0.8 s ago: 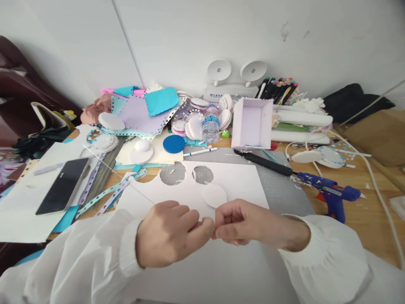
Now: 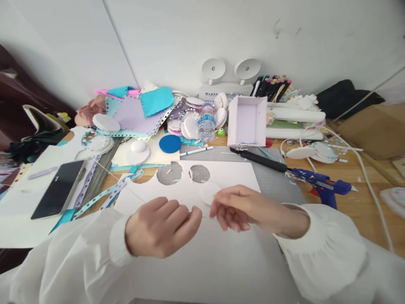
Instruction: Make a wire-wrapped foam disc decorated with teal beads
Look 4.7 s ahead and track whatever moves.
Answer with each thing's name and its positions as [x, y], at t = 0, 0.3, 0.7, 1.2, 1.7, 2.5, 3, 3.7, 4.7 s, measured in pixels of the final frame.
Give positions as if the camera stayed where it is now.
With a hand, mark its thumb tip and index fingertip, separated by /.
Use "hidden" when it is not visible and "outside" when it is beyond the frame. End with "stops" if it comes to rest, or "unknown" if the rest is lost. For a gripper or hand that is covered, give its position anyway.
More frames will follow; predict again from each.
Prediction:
thin silver wire: [130, 190] [129, 203] [127, 205] [144, 198] [206, 208] [205, 206] [202, 212] [204, 205] [247, 153]
left hand: [191, 216]/[195, 214] [191, 221]/[196, 229] [193, 238]/[195, 234] [190, 226]/[200, 226] [193, 209]/[187, 213] [191, 204]/[174, 207] [188, 211]/[184, 212] [193, 204]/[177, 211] [96, 152]/[103, 152]
right hand: [212, 198]/[212, 220] [204, 223]/[212, 249] [210, 251]/[212, 259] [211, 236]/[222, 239] [227, 210]/[228, 218] [225, 216]/[226, 220] [229, 213]/[219, 218] [231, 211]/[218, 215] [261, 168]/[256, 167]

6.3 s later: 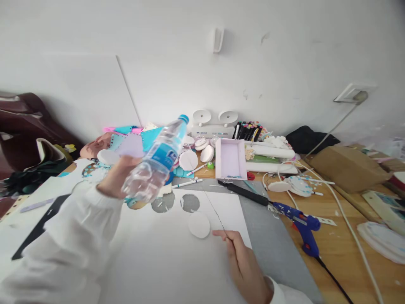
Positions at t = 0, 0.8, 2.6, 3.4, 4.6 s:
thin silver wire: [216, 212] [206, 273] [190, 227] [190, 263] [189, 300]
clear water bottle with blue cap: [188, 180] outside [167, 283] [172, 245] outside
right hand: [229, 242]/[219, 237] [246, 286]/[236, 286] unknown

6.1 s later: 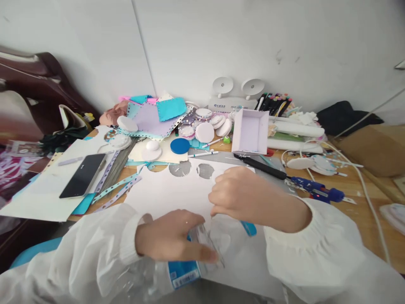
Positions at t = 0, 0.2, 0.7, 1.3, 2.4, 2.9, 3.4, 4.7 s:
thin silver wire: [212, 239] [207, 221] [206, 203] [209, 179] [212, 185] [212, 192] [205, 210] [209, 204]
clear water bottle with blue cap: [187, 262] [183, 240] [183, 215] [196, 193] [192, 195] [191, 206] [194, 213] [195, 210]
left hand: [220, 254]/[199, 245] [214, 232]/[191, 227] [204, 210]/[193, 186] [204, 180]/[201, 177] [199, 185]/[216, 183] [201, 195]/[215, 194] [199, 211]/[206, 206] [200, 198]/[210, 203]
right hand: [214, 207]/[228, 208] [225, 204]/[227, 217] [225, 210]/[231, 227] [219, 183]/[215, 185] [230, 216]/[213, 180] [232, 222]/[210, 182] [209, 202]/[207, 200] [220, 213]/[209, 192]

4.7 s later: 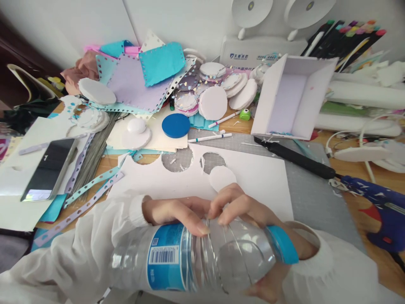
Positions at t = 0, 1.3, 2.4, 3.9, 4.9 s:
thin silver wire: [218, 249] [232, 211] [249, 266] [332, 163] [329, 155]
clear water bottle with blue cap: [193, 258] [183, 257] hidden [270, 89] [249, 81]
left hand: [203, 236]/[219, 236] [214, 194]/[233, 257] [230, 217]/outside [279, 114]/[263, 75] [264, 97]/[245, 67]
right hand: [239, 277]/[220, 227] [265, 243]/[232, 194] [307, 294]/[231, 209] [348, 151]/[316, 146] [365, 148]/[322, 155]

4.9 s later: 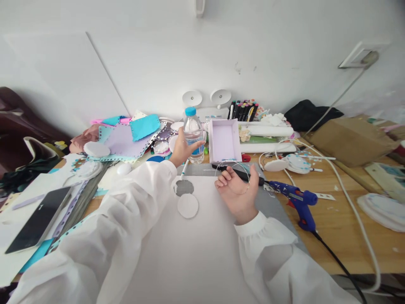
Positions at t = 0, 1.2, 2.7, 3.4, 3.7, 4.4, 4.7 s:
thin silver wire: [239, 171] [192, 192] [186, 235] [195, 201] [192, 212] [195, 224] [193, 222]
white foam disc: [187, 206] [187, 206] [182, 229] [194, 206] [195, 211] [201, 223] [200, 218]
left hand: [205, 143]/[191, 130] [181, 201]/[177, 193] [173, 205]/[182, 206] [171, 206]/[182, 186] [169, 207]/[181, 188] [179, 209]/[186, 198] [178, 198]/[184, 192]
right hand: [253, 164]/[235, 171] [210, 189]/[212, 174] [189, 214]/[189, 210] [202, 186]/[206, 187] [195, 195]/[200, 196] [195, 200]/[193, 202] [197, 202]/[192, 202]

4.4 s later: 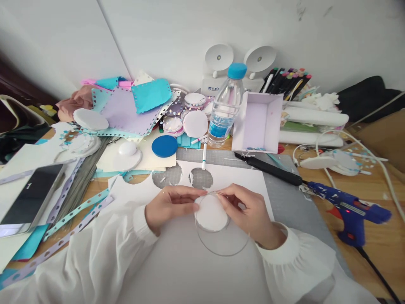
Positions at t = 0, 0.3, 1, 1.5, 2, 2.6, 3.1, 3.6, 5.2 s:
thin silver wire: [221, 230] [219, 227] [224, 222] [221, 221] [225, 237] [224, 233] [220, 224] [223, 231] [219, 190]
white foam disc: [211, 212] [210, 207] [207, 209] [207, 213] [203, 222] [198, 222] [200, 229] [205, 232] [197, 215]
blue hot glue gun: [352, 210] [352, 210] [352, 210] [352, 210] [352, 210] [352, 210] [352, 210] [352, 210] outside
left hand: [201, 209]/[207, 194] [200, 196]/[205, 186] [200, 214]/[204, 192] [197, 210]/[212, 194] [195, 256]/[215, 199] [190, 246]/[216, 208] [192, 240]/[221, 221] [198, 245]/[225, 225] [189, 245]/[204, 189]
right hand: [220, 198]/[218, 201] [222, 201]/[217, 200] [222, 196]/[227, 207] [220, 194]/[225, 204] [217, 204]/[223, 213] [225, 197]/[224, 202] [221, 197]/[222, 199] [224, 202]/[223, 201] [346, 215]/[375, 238]

